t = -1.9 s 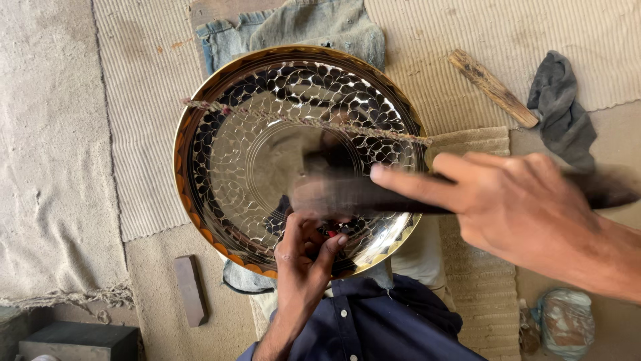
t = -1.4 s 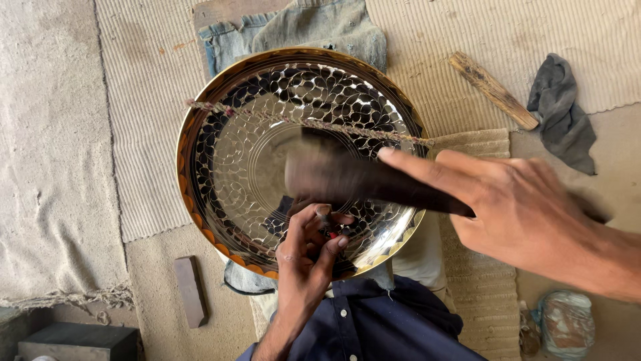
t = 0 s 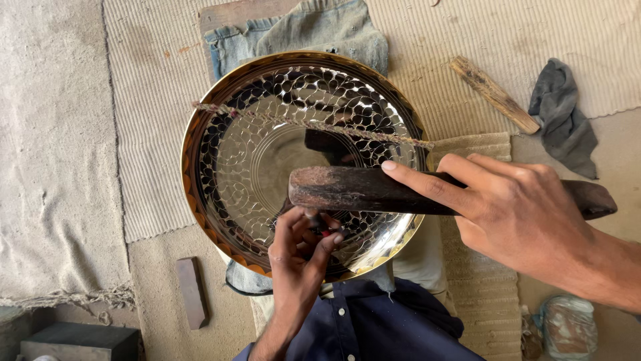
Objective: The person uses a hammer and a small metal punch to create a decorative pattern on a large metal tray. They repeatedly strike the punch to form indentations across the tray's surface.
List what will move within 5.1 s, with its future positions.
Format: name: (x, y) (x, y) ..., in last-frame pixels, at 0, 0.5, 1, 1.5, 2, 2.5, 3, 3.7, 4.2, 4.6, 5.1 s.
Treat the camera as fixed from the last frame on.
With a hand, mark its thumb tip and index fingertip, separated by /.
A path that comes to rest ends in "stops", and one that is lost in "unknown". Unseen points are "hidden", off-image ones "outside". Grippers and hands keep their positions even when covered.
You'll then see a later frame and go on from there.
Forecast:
dark wooden mallet stick: (443, 195) (433, 191) (434, 194) (430, 191) (440, 196) (430, 192) (422, 186) (440, 184) (448, 196) (451, 197) (414, 179)
right hand: (469, 190)/(388, 164) (456, 198)/(404, 159) (447, 194)/(399, 154) (458, 194)/(391, 162) (449, 194)/(400, 158) (455, 194)/(388, 166) (447, 187)/(387, 158) (454, 182)/(400, 147) (442, 197)/(377, 155) (447, 198)/(387, 162) (450, 199)/(389, 155)

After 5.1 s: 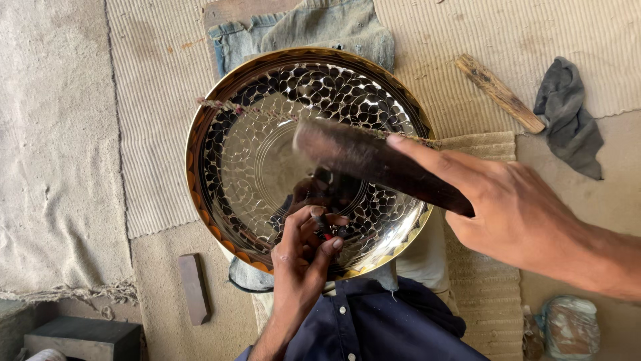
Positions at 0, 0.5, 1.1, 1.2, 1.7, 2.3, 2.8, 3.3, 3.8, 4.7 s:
dark wooden mallet stick: (421, 178) (462, 196) (420, 174) (459, 190) (461, 206) (509, 276) (455, 288) (522, 290) (458, 255) (453, 254)
small metal punch with red band: (322, 224) (327, 233) (320, 222) (321, 225) (315, 213) (378, 248) (380, 258) (381, 248) (381, 246) (378, 250)
left hand: (336, 240)/(321, 209) (337, 239)/(324, 213) (335, 237)/(323, 210) (336, 237)/(322, 211) (330, 227)/(314, 192) (363, 256)/(396, 241) (358, 262)/(396, 256) (363, 260)/(398, 243) (365, 254)/(396, 239) (366, 260)/(392, 244)
right hand: (456, 199)/(395, 154) (464, 199)/(394, 160) (461, 187)/(399, 152) (459, 186)/(393, 156) (439, 232)/(463, 189) (452, 285)/(472, 284) (454, 283)/(480, 285) (464, 285)/(499, 275) (466, 270)/(483, 246) (472, 273)/(496, 242)

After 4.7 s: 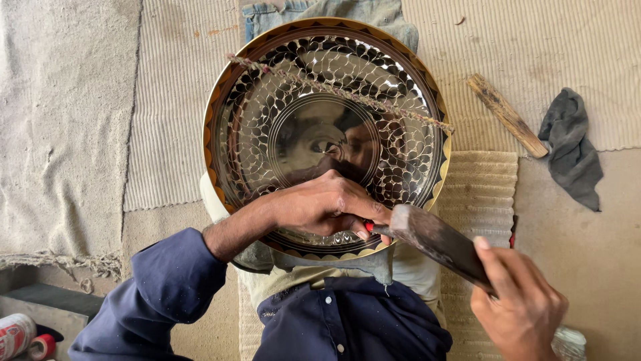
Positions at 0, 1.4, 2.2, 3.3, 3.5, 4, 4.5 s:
dark wooden mallet stick: (456, 253) (485, 245) (450, 218) (474, 210) (472, 211) (477, 217) (483, 219)
small metal punch with red band: (381, 230) (380, 223) (377, 210) (381, 211) (381, 213) (383, 217) (371, 197)
left hand: (368, 240)/(396, 223) (363, 234)/(393, 212) (369, 230)/(385, 197) (369, 228)/(387, 196) (364, 227)/(388, 199) (368, 230)/(390, 203) (367, 218)/(379, 185)
right hand: (473, 276)/(501, 239) (459, 261)/(485, 235) (469, 243)/(478, 197) (471, 244)/(498, 193) (474, 243)/(494, 197) (470, 250)/(496, 195) (443, 243)/(472, 218)

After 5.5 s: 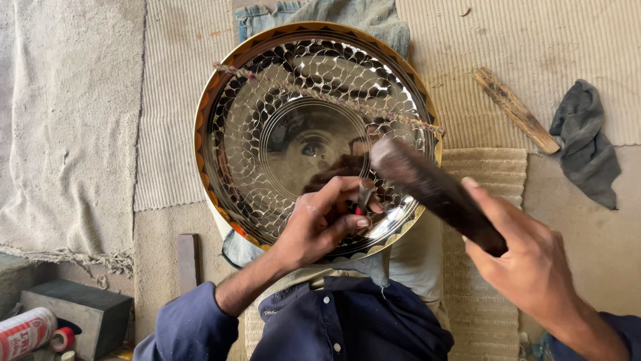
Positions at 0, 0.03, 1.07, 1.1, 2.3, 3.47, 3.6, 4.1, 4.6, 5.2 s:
dark wooden mallet stick: (449, 201) (455, 196) (467, 169) (461, 175) (460, 187) (474, 190) (466, 183) (445, 156) (462, 184) (458, 182)
small metal punch with red band: (364, 199) (364, 198) (367, 203) (367, 203) (371, 208) (360, 204) (345, 198) stops
left hand: (362, 220)/(369, 186) (362, 221)/(369, 186) (364, 224)/(370, 191) (364, 224)/(370, 191) (365, 229)/(371, 193) (361, 218)/(358, 187) (358, 212)/(343, 184) (358, 212)/(347, 185) stops
right hand: (465, 235)/(476, 182) (468, 232)/(486, 178) (480, 223)/(463, 161) (478, 225)/(468, 158) (478, 228)/(476, 163) (500, 205)/(441, 150) (493, 198)/(447, 144) (488, 192)/(432, 123) (493, 195)/(429, 144) (491, 193)/(427, 144)

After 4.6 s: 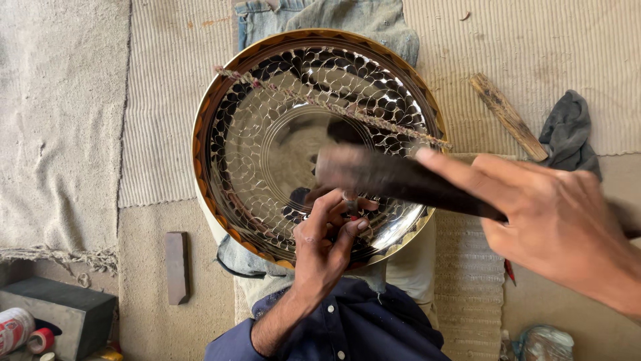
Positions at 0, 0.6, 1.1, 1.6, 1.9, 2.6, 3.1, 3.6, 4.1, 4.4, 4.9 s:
dark wooden mallet stick: (466, 195) (461, 192) (438, 165) (443, 180) (456, 187) (451, 189) (450, 186) (440, 186) (453, 190) (441, 187) (470, 183)
small metal punch with red band: (352, 206) (352, 206) (352, 205) (329, 203) (334, 204) (332, 203) (334, 202) (333, 204) (334, 208) (335, 205) (319, 200)
left hand: (357, 218)/(349, 192) (357, 220)/(352, 191) (355, 221)/(352, 192) (345, 219)/(327, 188) (347, 222)/(336, 193) (343, 223)/(333, 196) (346, 219)/(337, 192) (344, 220)/(337, 191) (345, 220)/(336, 197) (342, 223)/(337, 194) (334, 212)/(320, 187)
right hand: (494, 206)/(435, 154) (491, 204)/(433, 154) (476, 206)/(437, 137) (454, 212)/(454, 147) (462, 196)/(441, 155) (461, 190)/(415, 159) (453, 190)/(413, 142) (460, 190)/(410, 148) (465, 192)/(413, 140) (471, 196)/(405, 158) (490, 176)/(418, 153)

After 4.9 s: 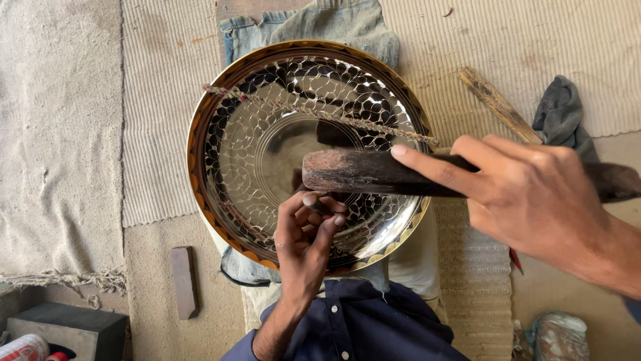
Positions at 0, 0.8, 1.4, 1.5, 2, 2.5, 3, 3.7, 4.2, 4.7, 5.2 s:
dark wooden mallet stick: (461, 176) (429, 135) (435, 182) (435, 180) (428, 181) (455, 182) (430, 187) (531, 258) (461, 253) (511, 249) (473, 245)
small metal punch with red band: (317, 206) (322, 204) (321, 208) (322, 208) (323, 208) (326, 217) (320, 207) (387, 237) stops
left hand: (333, 216)/(317, 193) (336, 219)/(321, 195) (332, 219)/(319, 199) (334, 221)/(322, 199) (334, 221)/(325, 201) (337, 219)/(328, 197) (337, 219)/(327, 196) (374, 249)/(401, 225) (371, 245)/(404, 227) (370, 243)/(402, 229) (368, 238)/(405, 229)
right hand: (480, 167)/(407, 152) (443, 183)/(429, 114) (456, 177)/(397, 154) (449, 184)/(402, 146) (456, 180)/(395, 149) (464, 184)/(402, 145) (455, 202)/(426, 157) (458, 283)/(494, 271) (470, 278)/(493, 256) (476, 271)/(492, 244) (490, 267)/(503, 238)

